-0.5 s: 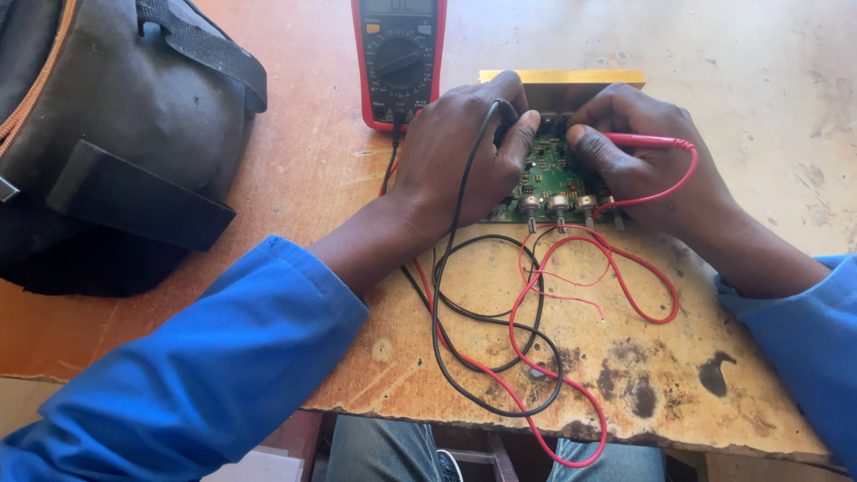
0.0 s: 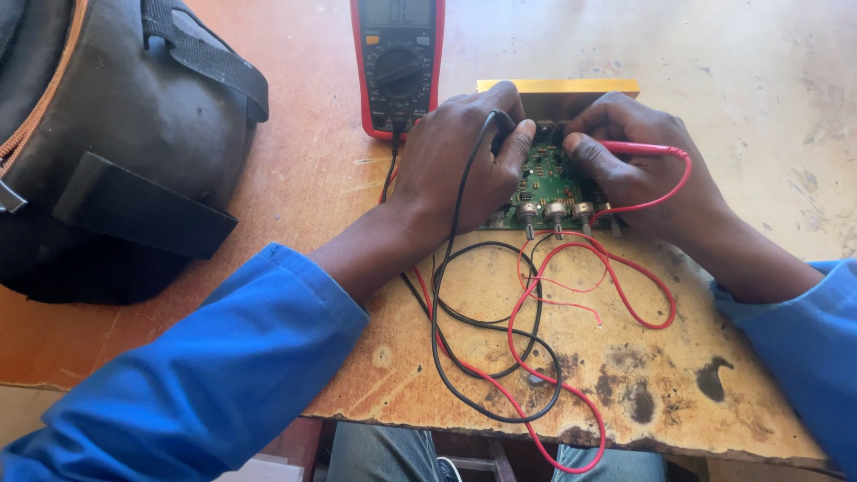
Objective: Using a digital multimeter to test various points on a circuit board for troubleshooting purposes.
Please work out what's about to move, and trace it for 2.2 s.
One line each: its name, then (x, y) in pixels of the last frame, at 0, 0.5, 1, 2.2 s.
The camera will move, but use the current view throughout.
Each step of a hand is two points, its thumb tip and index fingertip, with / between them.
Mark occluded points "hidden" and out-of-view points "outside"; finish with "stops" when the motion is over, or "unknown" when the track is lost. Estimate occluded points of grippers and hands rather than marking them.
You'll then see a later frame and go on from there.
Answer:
red multimeter probe: (627, 147) (628, 143) (630, 130) (618, 141)
left hand: (529, 127)/(506, 133) (528, 119)/(510, 124) (533, 122)/(516, 127) (540, 124)/(531, 133)

